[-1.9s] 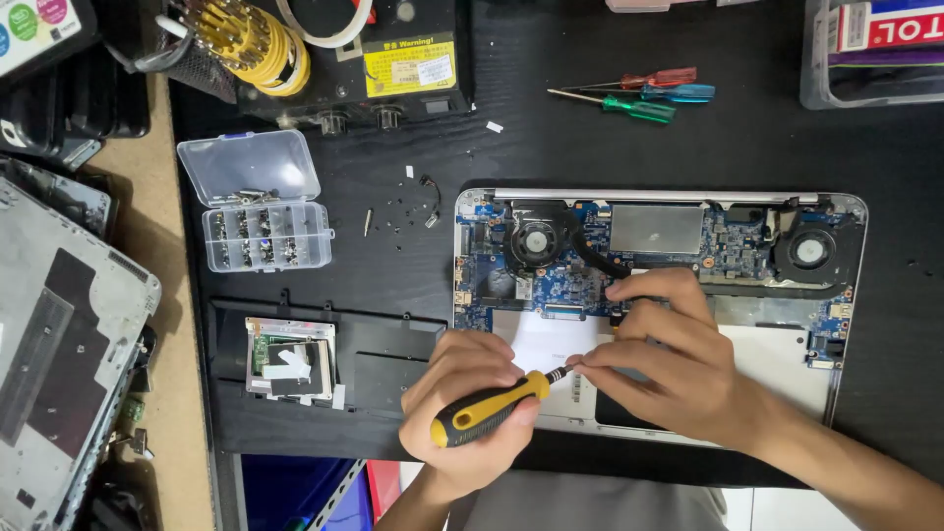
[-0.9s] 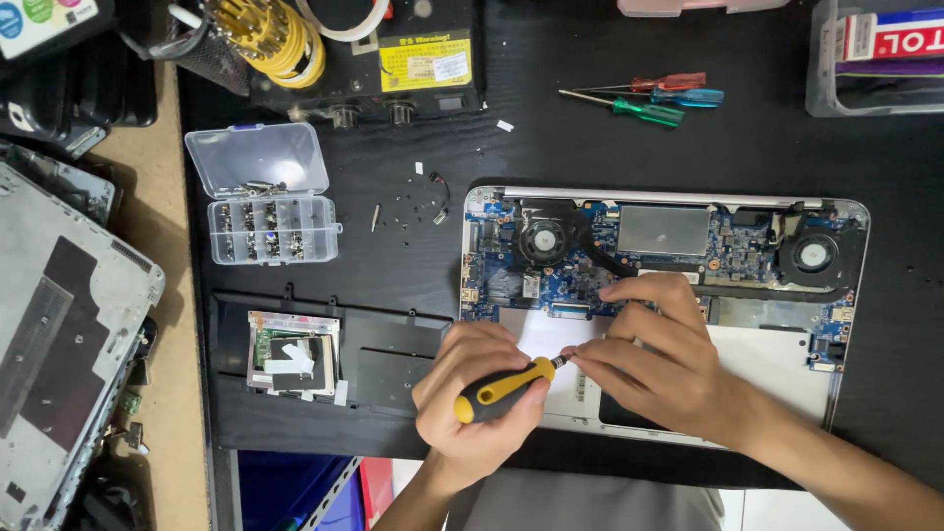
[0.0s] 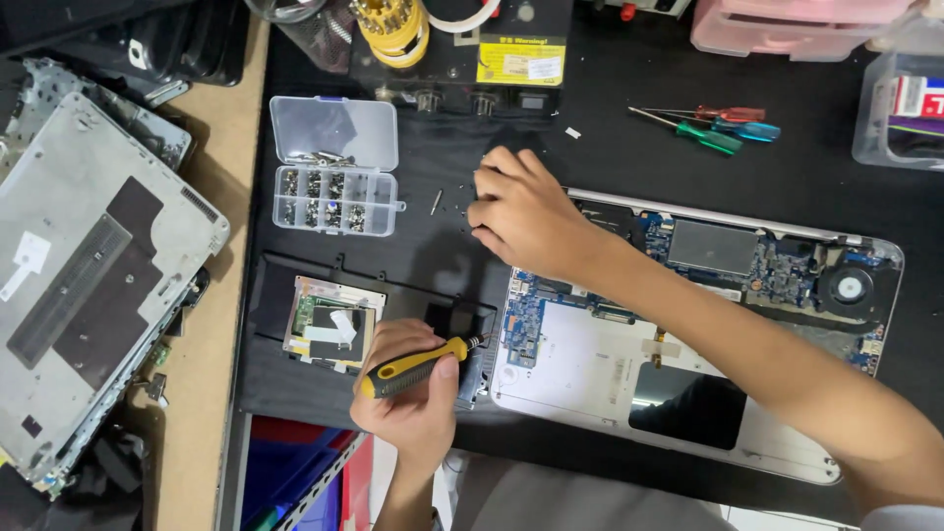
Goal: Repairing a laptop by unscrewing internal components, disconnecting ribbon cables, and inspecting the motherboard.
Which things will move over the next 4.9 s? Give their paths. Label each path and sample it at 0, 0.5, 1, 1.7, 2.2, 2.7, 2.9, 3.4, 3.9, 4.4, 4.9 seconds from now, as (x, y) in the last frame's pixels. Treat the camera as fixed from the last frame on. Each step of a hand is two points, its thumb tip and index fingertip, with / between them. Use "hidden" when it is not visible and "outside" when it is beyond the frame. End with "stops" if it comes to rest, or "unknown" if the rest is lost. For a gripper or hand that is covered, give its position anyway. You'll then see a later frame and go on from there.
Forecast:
yellow and black screwdriver: (416, 367) (407, 370) (514, 288) (624, 297) (620, 330) (630, 338) (629, 338) (637, 312) (625, 306) (635, 316) (638, 309)
left hand: (450, 354)/(436, 348) (440, 356)/(427, 350) (519, 307)/(524, 296) (573, 310)/(595, 315) (560, 341)/(589, 347) (574, 340)/(599, 351) (574, 338)/(599, 349) (578, 330)/(606, 327) (571, 326)/(597, 326) (577, 324)/(605, 333) (583, 320)/(608, 323)
right hand: (473, 228)/(486, 228) (500, 222)/(503, 213) (884, 220)/(885, 217) (875, 231)/(875, 226) (867, 232)/(869, 228) stops

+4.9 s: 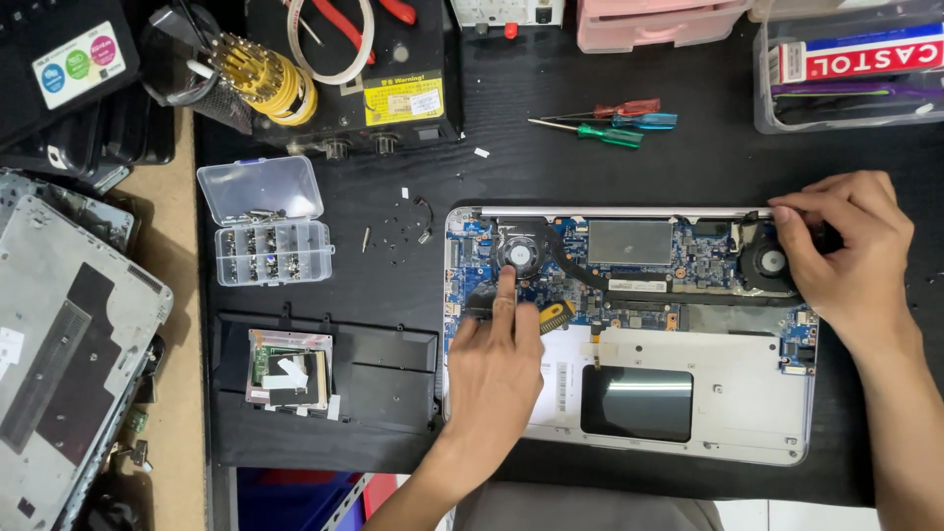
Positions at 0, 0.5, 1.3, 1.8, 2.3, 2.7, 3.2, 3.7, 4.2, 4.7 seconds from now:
yellow and black screwdriver: (552, 316) (569, 309) (541, 292) (538, 290) (533, 292) (534, 295) (543, 307) hidden hidden hidden
left hand: (502, 334)/(522, 334) (514, 343)/(541, 331) (489, 304)/(509, 316) (496, 316)/(517, 302) (504, 309)/(517, 302) (500, 310)/(516, 308) (508, 319)/(522, 312) outside outside/(667, 521) (677, 526)/(666, 519)
right hand: (780, 205)/(777, 199) (779, 203)/(777, 197) (777, 205)/(774, 199) (861, 183)/(846, 183) (839, 191)/(833, 187) (812, 195)/(804, 195) (804, 200)/(800, 196) (772, 273)/(788, 212) (755, 299)/(767, 230) (751, 298)/(767, 232)

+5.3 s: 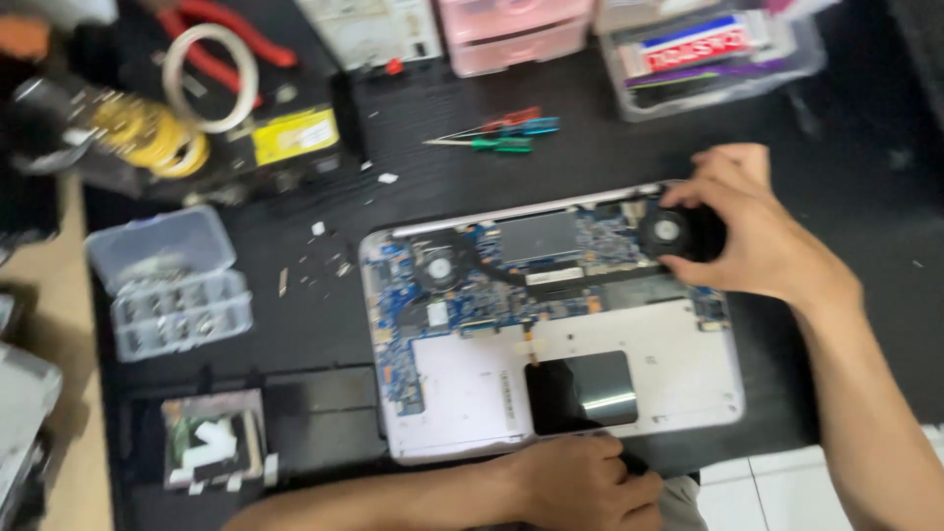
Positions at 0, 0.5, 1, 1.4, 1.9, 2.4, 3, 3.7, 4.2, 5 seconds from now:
left hand: (652, 500)/(637, 501) (632, 508)/(643, 485) (631, 493)/(627, 480) (629, 489)/(665, 476) (634, 494)/(655, 480) (632, 492)/(644, 477) (629, 481)/(636, 475) (632, 490)/(632, 479) (627, 479)/(632, 475) (630, 480)/(637, 479)
right hand: (666, 262)/(668, 206) (663, 265)/(646, 203) (472, 356)/(432, 311) (463, 331)/(457, 269) (463, 326)/(457, 279) (465, 324)/(458, 277) (464, 323)/(454, 283) (469, 323)/(454, 281) (469, 321)/(452, 280) (459, 334)/(437, 286)

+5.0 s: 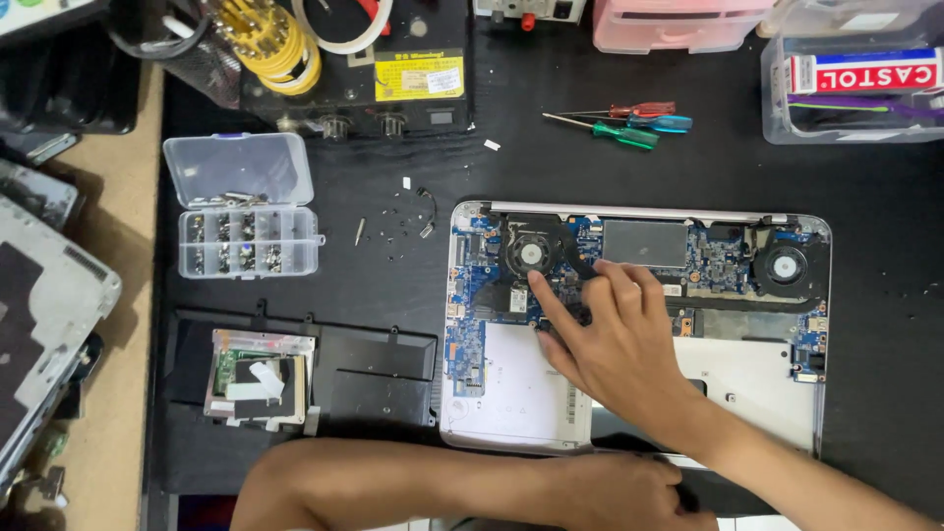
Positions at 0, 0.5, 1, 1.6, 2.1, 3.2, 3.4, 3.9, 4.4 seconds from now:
yellow and black screwdriver: hidden hidden (332, 164) (410, 225) (337, 184) (340, 196) (353, 196) (352, 228) (373, 228)
left hand: (677, 511)/(687, 513) (753, 500)/(733, 495) (371, 168)/(366, 182) (391, 242)/(395, 233) (373, 194)/(378, 205) (364, 209)/(356, 201) (374, 201)/(368, 203) (368, 236)/(356, 240) (375, 239)/(365, 240)

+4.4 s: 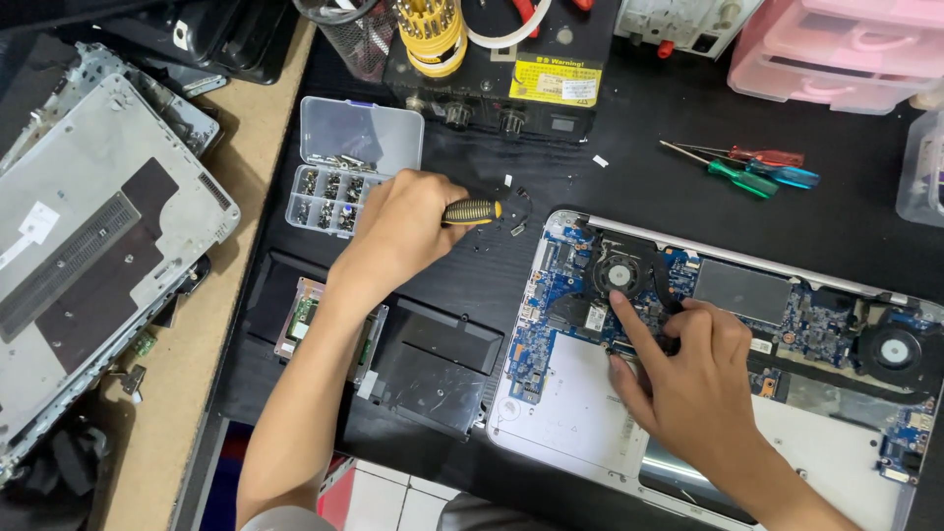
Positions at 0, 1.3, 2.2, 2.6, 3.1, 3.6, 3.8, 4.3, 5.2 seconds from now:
yellow and black screwdriver: (468, 212) (487, 215) (448, 343) (450, 336) (400, 344) (433, 384) (466, 408) (525, 433) (524, 464)
left hand: (467, 223)/(458, 222) (464, 233)/(466, 227) (436, 364)/(419, 360) (433, 361)/(418, 354) (456, 365)/(452, 388) (492, 413)/(492, 429) (527, 425)/(532, 439) (587, 438)/(588, 457) (596, 460)/(599, 471)
right hand: (616, 360)/(618, 299) (617, 354)/(617, 295) (618, 351)/(619, 297) (620, 353)/(621, 296) (624, 348)/(622, 295) (632, 368)/(627, 356) (600, 470)/(603, 446) (605, 440)/(609, 446) (624, 459)/(620, 446)

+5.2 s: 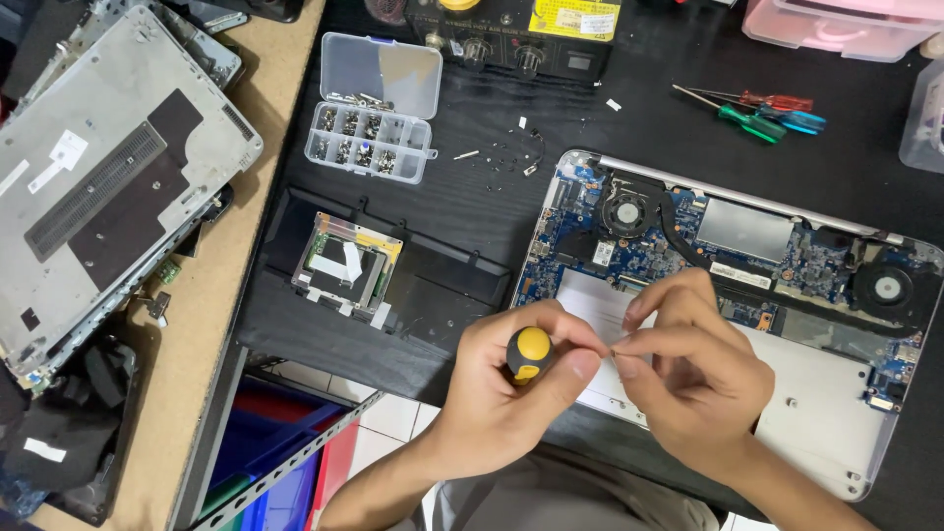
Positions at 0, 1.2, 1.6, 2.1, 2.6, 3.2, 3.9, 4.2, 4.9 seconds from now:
yellow and black screwdriver: (528, 355) (480, 397) (484, 383) (485, 364) (503, 368) (501, 351) (479, 250) (559, 142) (591, 134)
tiny screw: (611, 351) (598, 357) (595, 346) (596, 343) (604, 338) (614, 328) hidden hidden hidden
left hand: (595, 350)/(596, 361) (557, 405)/(547, 364) (565, 391)/(548, 356) (566, 371)/(549, 342) (589, 375)/(564, 346) (584, 348)/(560, 332) (548, 285)/(543, 252) (606, 177)/(607, 161) (622, 168)/(620, 154)
right hand: (619, 358)/(617, 349) (609, 354)/(598, 357) (602, 347)/(592, 345) (604, 342)/(595, 345) (610, 338)/(600, 336) (613, 326)/(603, 319) (781, 245)/(779, 226) (803, 238)/(801, 218) (820, 235)/(821, 219)

